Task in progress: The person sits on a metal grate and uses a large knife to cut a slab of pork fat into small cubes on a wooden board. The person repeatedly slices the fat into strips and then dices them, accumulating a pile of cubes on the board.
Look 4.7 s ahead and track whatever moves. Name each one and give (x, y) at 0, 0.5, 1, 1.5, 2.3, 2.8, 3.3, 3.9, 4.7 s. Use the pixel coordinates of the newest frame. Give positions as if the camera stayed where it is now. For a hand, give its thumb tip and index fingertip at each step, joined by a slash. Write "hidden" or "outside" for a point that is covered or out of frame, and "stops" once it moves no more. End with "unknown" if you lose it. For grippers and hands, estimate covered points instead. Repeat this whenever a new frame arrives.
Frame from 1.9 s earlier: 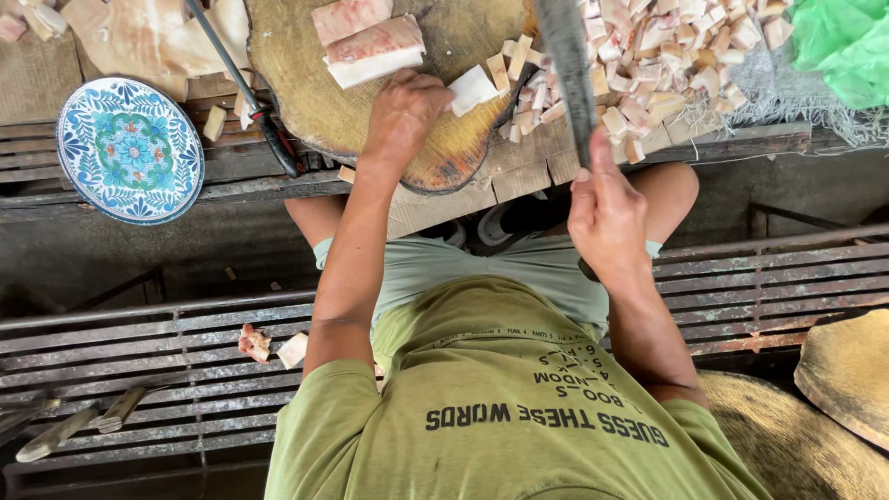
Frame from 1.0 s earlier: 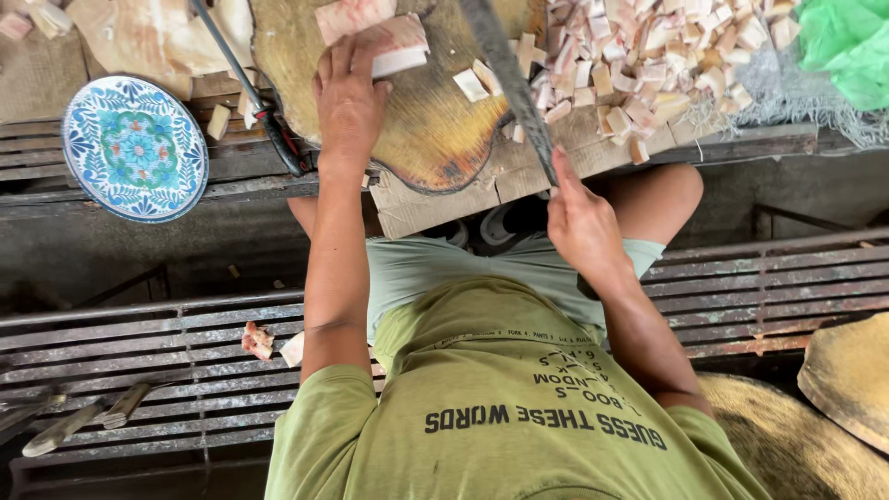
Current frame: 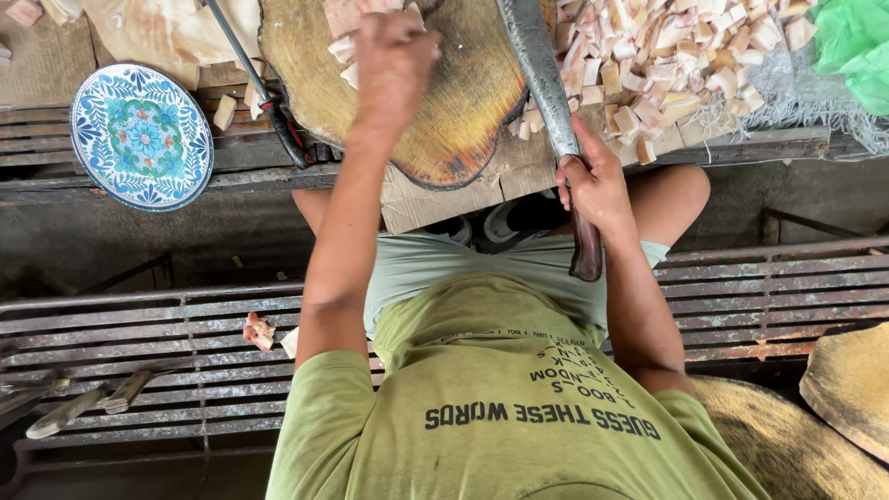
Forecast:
large knife: (549, 97) (549, 93) (546, 91) (550, 93) (532, 98) (501, 111) (554, 99) (517, 91) (626, 75)
white and pink pork fat strip: (347, 47) (368, 44) (371, 39) (377, 38) (383, 31) (360, 19) (469, 86) (463, 83) (479, 89)
white pork fat strip with red streak: (354, 74) (377, 70) (397, 65) stops
left hand: (432, 47)/(437, 45) (453, 41)/(456, 45) (470, 180)/(492, 169) (456, 52)/(455, 53) (354, 59)/(370, 24) (347, 32)/(353, 21) (450, 92)/(445, 70) (448, 119)/(443, 84) (464, 114)/(463, 84)
right hand: (566, 165)/(571, 117) (560, 155)/(570, 109) (558, 155)/(565, 108) (558, 155)/(569, 107) (556, 161)/(559, 112) (557, 194)/(554, 146) (576, 183)/(585, 137) (558, 183)/(553, 133) (611, 171)/(638, 130)

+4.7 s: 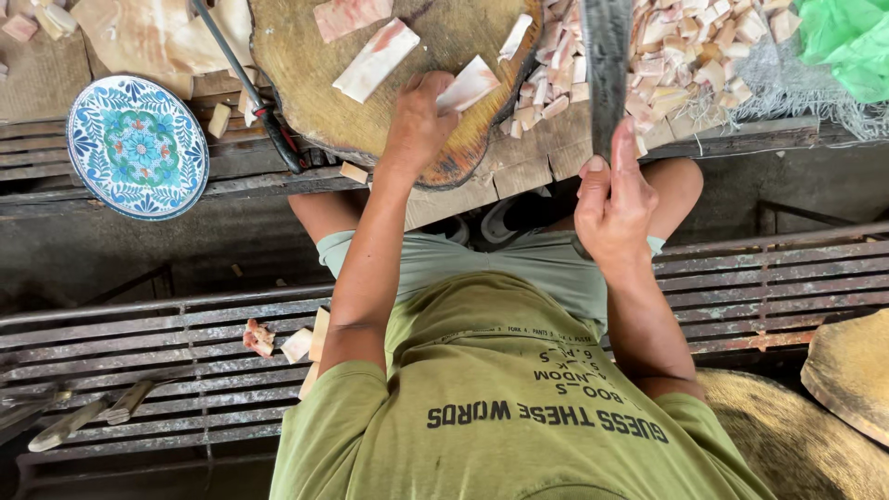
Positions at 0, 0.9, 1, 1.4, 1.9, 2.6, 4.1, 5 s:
large knife: (607, 69) (536, 85) (579, 79) (510, 97) (560, 92) (510, 91) (486, 109) (470, 145)
white pork fat strip with red streak: (376, 60) (376, 60) (376, 60) (381, 45) (422, 68) (468, 98) (454, 102) (447, 112)
left hand: (451, 112)/(449, 83) (464, 111)/(450, 84) (465, 116)/(447, 87) (379, 81)/(336, 41) (409, 106)/(399, 74) (450, 125)/(446, 86) (434, 116)/(436, 106) (329, 47)/(324, 2)
right hand: (595, 165)/(620, 124) (567, 179)/(573, 131) (583, 177)/(605, 135) (548, 192)/(555, 142) (578, 179)/(589, 136) (559, 177)/(556, 129) (540, 195)/(534, 151) (548, 214)/(544, 169)

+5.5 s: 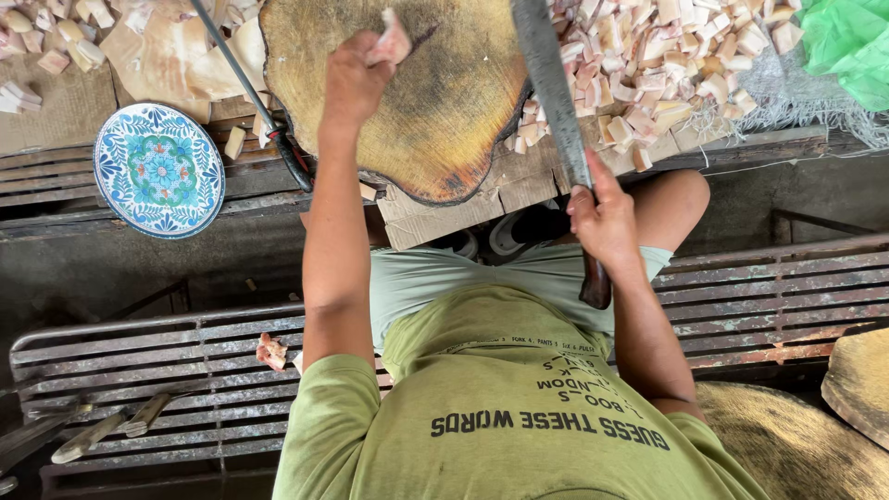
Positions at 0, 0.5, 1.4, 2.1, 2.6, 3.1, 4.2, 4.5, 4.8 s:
large knife: (558, 108) (602, 84) (505, 109) (548, 105) (507, 124) (589, 84) (522, 63) outside (523, 67)
honing steel with black and red handle: (253, 94) (253, 94) (253, 94) (253, 94) (253, 94) (253, 94) (244, 103) (477, 116) (470, 90)
pink pork fat strip: (390, 42) (464, 113) (458, 122) (449, 128) (469, 107) hidden hidden hidden hidden
left hand: (391, 63)/(393, 53) (447, 140)/(455, 109) (447, 148)/(439, 116) (449, 145)/(436, 121) (432, 145)/(417, 124) (433, 130)/(427, 114) (300, 178)/(302, 187) (423, 242)/(415, 245) (414, 202)/(407, 193)
right hand: (579, 191)/(587, 150) (607, 189)/(628, 143) (553, 199)/(550, 152) (568, 203)/(580, 166) (552, 220)/(555, 176) (593, 167)/(613, 121) (517, 217)/(515, 207) (563, 123)/(562, 107) (503, 237)/(507, 227)

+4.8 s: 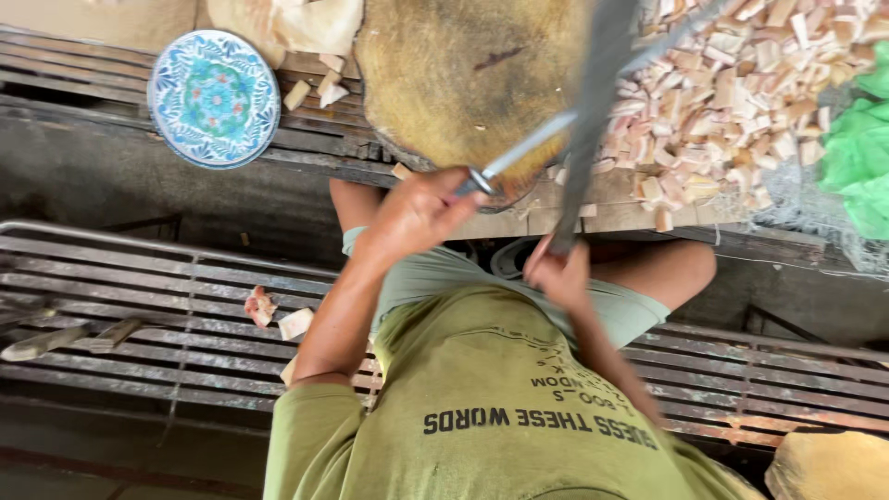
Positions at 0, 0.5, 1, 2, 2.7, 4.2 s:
large knife: (593, 111) (638, 126) (578, 130) (626, 116) (795, 124) (545, 91)
honing steel with black and red handle: (583, 108) (596, 102) (568, 115) (643, 103) (628, 164) (473, 48)
left hand: (479, 198)/(472, 189) (502, 185)/(492, 175) (477, 200)/(465, 194) (538, 187)/(521, 185) (497, 241)/(490, 234) (463, 127)/(449, 133)
right hand: (531, 258)/(538, 249) (533, 263)/(544, 262) (537, 275)/(551, 267) (539, 267)/(549, 265) (668, 226)/(684, 225) (545, 228)/(549, 220)

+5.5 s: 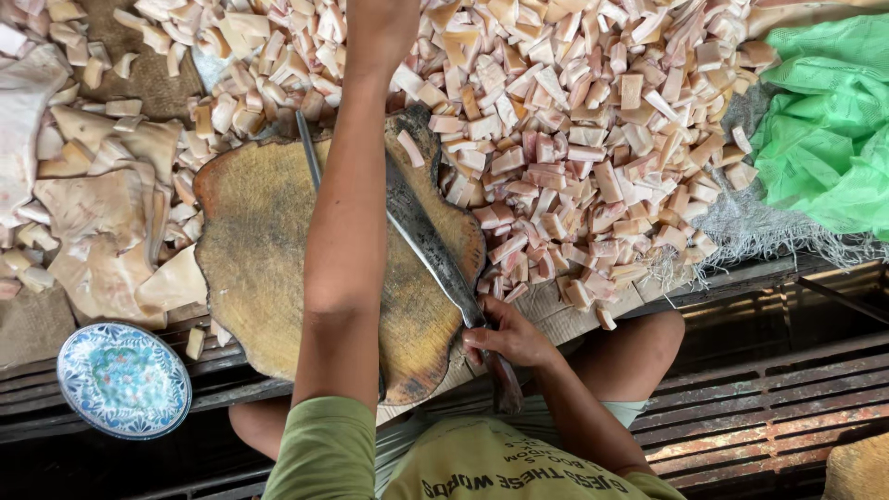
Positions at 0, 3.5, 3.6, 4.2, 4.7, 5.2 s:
large knife: (428, 250) (477, 255) (484, 257) (609, 324) (534, 325) (513, 341)
large slab of pork skin: (25, 128) (25, 128) (25, 128) (400, 372) (421, 357) (415, 368)
right hand: (468, 333)/(467, 325) (503, 342)/(499, 336) (511, 346)/(507, 340) (599, 393)/(601, 374) (567, 397)/(567, 357) (563, 405)/(559, 376)

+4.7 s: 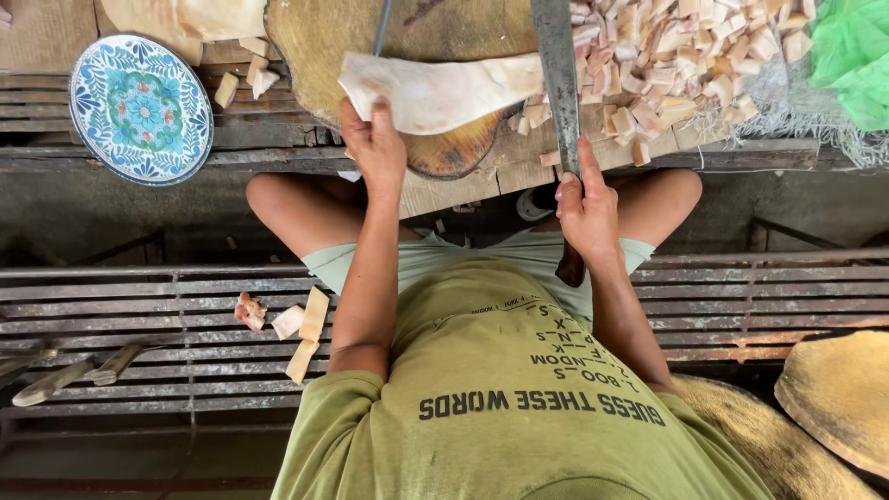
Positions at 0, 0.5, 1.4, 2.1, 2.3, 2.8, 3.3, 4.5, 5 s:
large knife: (561, 90) (542, 84) (556, 81) (562, 82) (528, 88) (517, 93) (555, 75) (548, 85) (523, 89)
large slab of pork skin: (442, 92) (435, 103) (446, 92) (445, 100) (436, 102) (447, 94) (453, 91) (460, 92) (472, 88)
left hand: (379, 98)/(376, 92) (390, 126)/(348, 86) (401, 113)/(365, 79) (395, 126)/(364, 91) (395, 134)/(369, 105) (411, 112)/(388, 81) (411, 114)/(388, 83) (409, 120)/(393, 91) (429, 104)/(415, 76)
right hand: (569, 175)/(583, 132) (567, 171)/(578, 123) (575, 174)/(584, 128) (574, 175)/(580, 135) (561, 181)/(564, 135) (554, 176)/(552, 130) (574, 184)/(581, 144) (568, 193)/(573, 159) (549, 180)/(554, 136)

